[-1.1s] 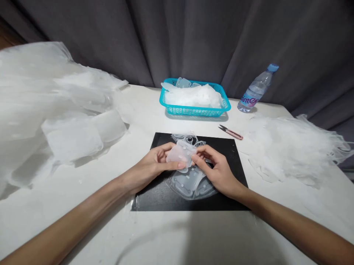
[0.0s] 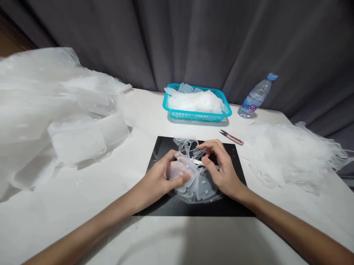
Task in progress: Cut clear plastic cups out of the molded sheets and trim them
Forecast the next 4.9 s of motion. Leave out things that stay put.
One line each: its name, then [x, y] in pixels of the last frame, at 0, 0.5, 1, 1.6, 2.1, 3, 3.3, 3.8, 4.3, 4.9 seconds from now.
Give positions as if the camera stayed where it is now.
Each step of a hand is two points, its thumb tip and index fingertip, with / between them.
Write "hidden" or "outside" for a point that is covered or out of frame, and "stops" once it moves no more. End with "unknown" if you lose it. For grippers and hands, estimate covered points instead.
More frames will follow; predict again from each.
small translucent plastic cup piece: [180, 172] [179, 167] [183, 171] [178, 171] [181, 168] [181, 166] [180, 164] [178, 169] stops
left hand: [194, 175]/[186, 163] [188, 166]/[183, 173] [187, 179]/[194, 184] [182, 165]/[178, 165] [183, 172]/[181, 175] [182, 163]/[179, 164] [181, 164]/[178, 164] [183, 171]/[184, 169] [183, 171]/[181, 173] [185, 169]/[182, 165]
right hand: [202, 156]/[198, 151] [186, 161]/[190, 164] [193, 170]/[195, 174] [187, 159]/[187, 161] [188, 166]/[190, 170] [191, 170]/[193, 166] [195, 167]/[193, 166] [188, 173]/[183, 161] [187, 169]/[185, 164] [193, 167]/[192, 164]

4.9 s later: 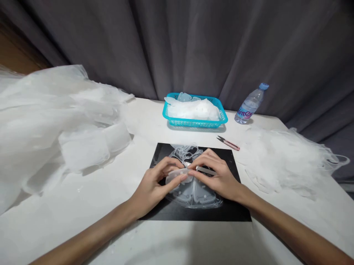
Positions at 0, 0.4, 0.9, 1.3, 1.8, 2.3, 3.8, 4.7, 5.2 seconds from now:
small translucent plastic cup piece: [179, 177] [178, 175] [177, 177] [172, 180] [176, 180] [180, 179] [184, 180] [185, 180] [186, 177]
left hand: [184, 174]/[182, 170] [180, 173]/[181, 174] [181, 174]/[179, 173] [180, 176]/[180, 177] [184, 179]/[184, 179] [182, 177]/[183, 178] [181, 175]/[176, 162] [184, 179]/[183, 166] [185, 177]/[182, 168]
right hand: [191, 172]/[190, 170] [194, 175]/[188, 165] [189, 179]/[187, 175] [187, 184]/[187, 180] [192, 180]/[191, 181] [192, 179]/[192, 182] [193, 178]/[194, 165] [194, 178]/[192, 169] [196, 171]/[195, 169]

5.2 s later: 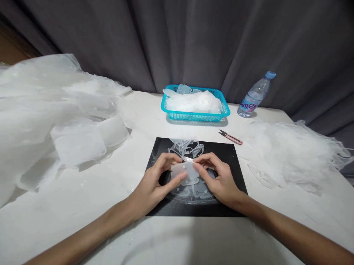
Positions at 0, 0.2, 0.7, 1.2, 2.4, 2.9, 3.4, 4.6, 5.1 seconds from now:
small translucent plastic cup piece: [185, 173] [190, 165] [192, 158] [196, 153] [197, 153] [195, 156] [183, 167] [178, 176] [178, 173]
clear molded plastic sheet with cups: [192, 189] [191, 188] [187, 186] [187, 185] [185, 183] [186, 184] [186, 187] stops
left hand: [184, 173]/[181, 163] [189, 190]/[183, 164] [179, 180]/[177, 167] [188, 197]/[199, 187] [187, 194]/[190, 186] [183, 171]/[183, 174] [181, 165]/[175, 155] [180, 166]/[179, 171] [184, 170]/[179, 172]
right hand: [196, 166]/[195, 165] [201, 159]/[201, 158] [203, 153]/[206, 153] [207, 149]/[209, 149] [209, 148]/[211, 148] [207, 151]/[209, 150] [195, 170]/[198, 152] [190, 177]/[186, 167] [190, 177]/[186, 163]

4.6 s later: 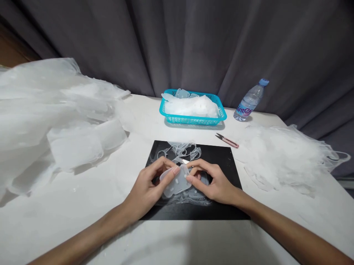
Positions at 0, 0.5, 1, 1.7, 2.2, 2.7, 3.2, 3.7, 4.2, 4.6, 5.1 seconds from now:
small translucent plastic cup piece: [176, 180] [176, 177] [177, 176] [177, 175] [177, 171] [178, 171] [180, 173] stops
left hand: [178, 169]/[177, 174] [182, 173]/[177, 175] [185, 174]/[182, 177] [186, 178]/[179, 180] [184, 174]/[177, 177] [185, 174]/[181, 175] [186, 174]/[184, 178] [186, 177]/[188, 179] stops
right hand: [188, 180]/[184, 170] [187, 180]/[184, 166] [190, 175]/[185, 165] [193, 172]/[187, 163] [191, 178]/[185, 155] [191, 177]/[187, 161] [194, 172]/[192, 168] [194, 174]/[194, 171] stops

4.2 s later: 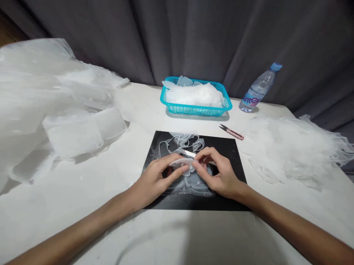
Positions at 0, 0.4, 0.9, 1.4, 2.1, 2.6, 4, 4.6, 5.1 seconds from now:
small translucent plastic cup piece: [182, 164] [182, 164] [183, 164] [183, 165] [183, 165] [183, 165] [182, 178] stops
left hand: [188, 168]/[189, 169] [189, 168]/[188, 170] [189, 168]/[187, 170] [189, 168]/[183, 173] [189, 168]/[183, 172] [189, 168]/[181, 175] [191, 174]/[191, 176] stops
right hand: [195, 165]/[196, 162] [195, 166]/[196, 163] [195, 165]/[196, 162] [195, 165]/[195, 163] [194, 165]/[195, 164] [194, 165]/[195, 165] [191, 170]/[186, 169] stops

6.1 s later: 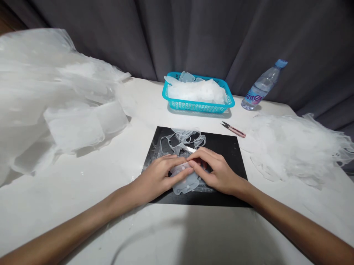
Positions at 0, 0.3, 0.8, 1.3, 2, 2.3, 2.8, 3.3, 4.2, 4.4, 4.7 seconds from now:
left hand: [193, 170]/[194, 170] [192, 170]/[194, 170] [193, 170]/[194, 167] [192, 170]/[193, 169] [192, 170]/[191, 172] [192, 170]/[192, 171] [192, 170]/[192, 172] [191, 164]/[187, 171] stops

